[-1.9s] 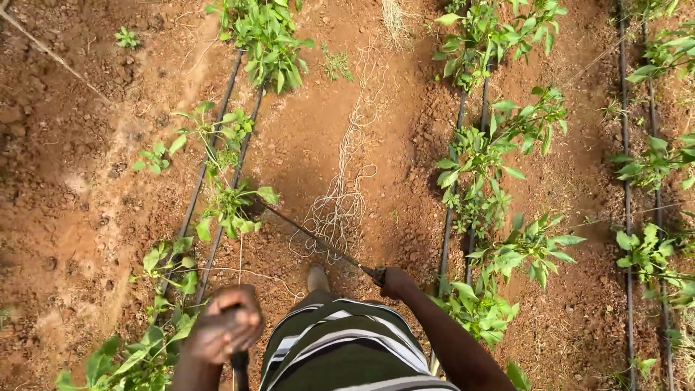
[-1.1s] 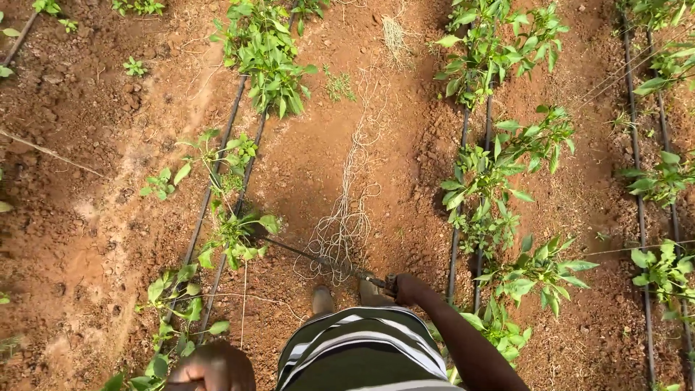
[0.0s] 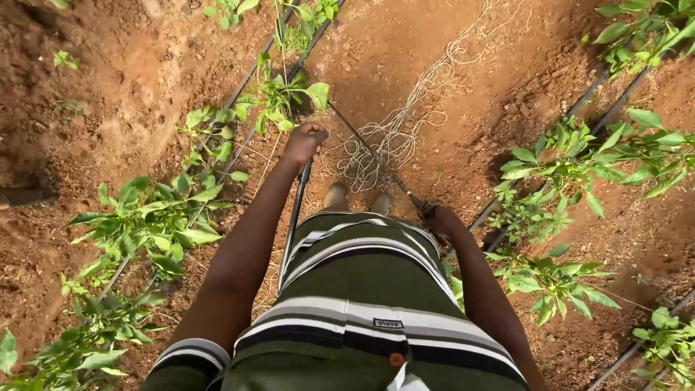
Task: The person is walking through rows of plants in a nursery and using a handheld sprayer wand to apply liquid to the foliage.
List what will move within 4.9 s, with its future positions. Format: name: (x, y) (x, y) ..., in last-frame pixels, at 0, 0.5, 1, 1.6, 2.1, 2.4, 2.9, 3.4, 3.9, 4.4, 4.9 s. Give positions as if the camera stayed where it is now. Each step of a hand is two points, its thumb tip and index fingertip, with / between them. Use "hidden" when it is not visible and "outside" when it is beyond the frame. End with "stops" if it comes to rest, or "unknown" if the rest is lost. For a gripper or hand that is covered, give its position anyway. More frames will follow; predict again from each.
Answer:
black sprayer wand: (378, 159) (371, 125) (356, 115) (350, 109) (354, 114) (355, 116) (363, 133) (366, 159) (371, 164) (382, 147) (402, 109)
black sprayer pump lever: (298, 206) (264, 299) (285, 217) (266, 219) (270, 209) (273, 212) (283, 212) (290, 211) (299, 212) (322, 214) (318, 204)
left hand: (327, 131)/(326, 132) (262, 230)/(277, 242) (296, 153)/(294, 155) (277, 152)/(277, 150) (288, 144)/(288, 143) (290, 145)/(290, 144) (304, 142)/(302, 144) (312, 143)/(311, 145) (324, 142)/(322, 143) (357, 146)/(362, 137) (347, 138)/(350, 130)
right hand: (421, 224)/(428, 219) (407, 200)/(418, 197) (391, 192)/(400, 188) (383, 189)/(395, 186) (383, 196)/(392, 194) (386, 198)/(394, 196) (397, 207)/(412, 203) (407, 223)/(419, 219) (404, 220)/(412, 218) (417, 208)/(429, 210) (431, 184)/(436, 191)

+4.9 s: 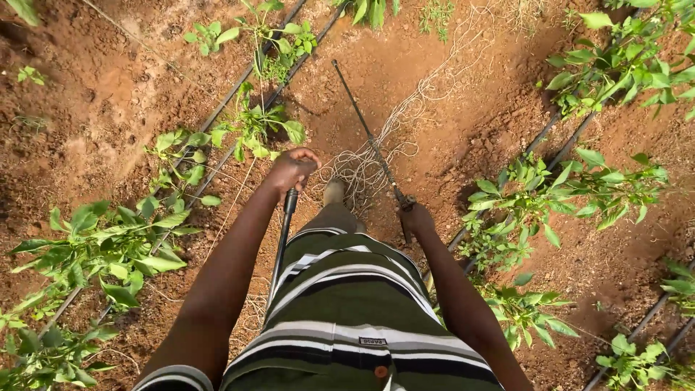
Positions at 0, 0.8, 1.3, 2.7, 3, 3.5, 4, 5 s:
black sprayer wand: (371, 139) (376, 103) (367, 94) (378, 107) (380, 109) (381, 102) (382, 112) (453, 55)
black sprayer pump lever: (285, 230) (249, 218) (206, 239) (260, 210) (261, 204) (258, 205) (277, 193) (413, 93)
left hand: (315, 165)/(318, 158) (263, 143)/(263, 145) (206, 158)/(219, 160) (273, 151)/(275, 147) (277, 138)/(278, 137) (266, 134)/(267, 135) (297, 124)/(297, 125) (444, 18)/(441, 30)
right hand: (400, 211)/(404, 217) (391, 182)/(396, 188) (384, 177)/(389, 182) (393, 190)/(397, 195) (396, 192)/(401, 197) (396, 185)/(403, 189) (407, 180)/(420, 184) (480, 126)/(489, 134)

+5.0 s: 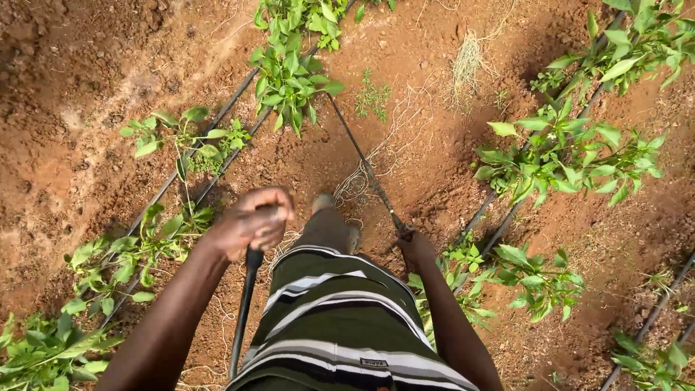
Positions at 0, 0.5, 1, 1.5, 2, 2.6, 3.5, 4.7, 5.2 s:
black sprayer wand: (366, 164) (359, 130) (349, 90) (361, 86) (371, 85) (369, 81) (353, 95) stops
black sprayer pump lever: (245, 299) (275, 236) (281, 174) (309, 181) (320, 179) (311, 173) (277, 170) (272, 164) (271, 161)
left hand: (286, 211)/(289, 218) (291, 174)/(290, 177) (294, 130)/(287, 127) (315, 134)/(311, 135) (324, 134)/(321, 135) (316, 126)/(313, 124) (293, 122)/(290, 120) (292, 127)/(290, 124) (294, 110)/(287, 106)
right hand: (392, 237)/(406, 239) (384, 194)/(398, 196) (387, 158)/(397, 156) (409, 152)/(417, 151) (420, 152)/(428, 153) (417, 148)/(424, 148) (394, 171)/(403, 171) (385, 169)/(395, 167) (386, 170)/(395, 168)

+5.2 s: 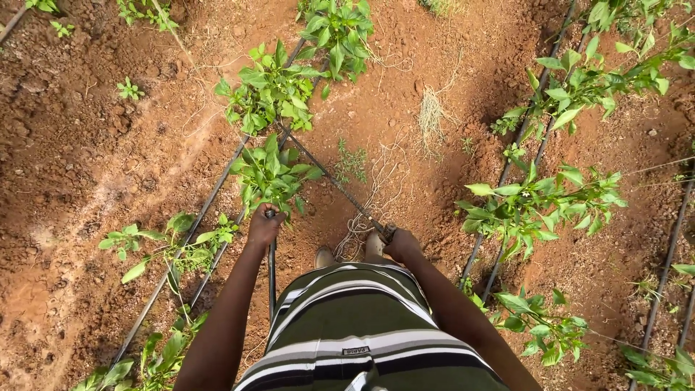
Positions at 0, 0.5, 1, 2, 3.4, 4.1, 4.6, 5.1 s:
black sprayer wand: (335, 182) (342, 177) (367, 163) (394, 143) (382, 140) stops
black sprayer pump lever: (271, 269) (283, 264) (298, 270) (329, 282) (287, 275) stops
left hand: (286, 214)/(278, 210) (294, 203)/(291, 201) (310, 320)/(306, 317) (321, 218)/(319, 217) (277, 212)/(276, 217) stops
right hand: (384, 251)/(392, 245) (390, 241)/(401, 234) (415, 216)/(425, 215) (418, 200)/(431, 205) (406, 213)/(415, 212) (409, 214)/(416, 214) stops

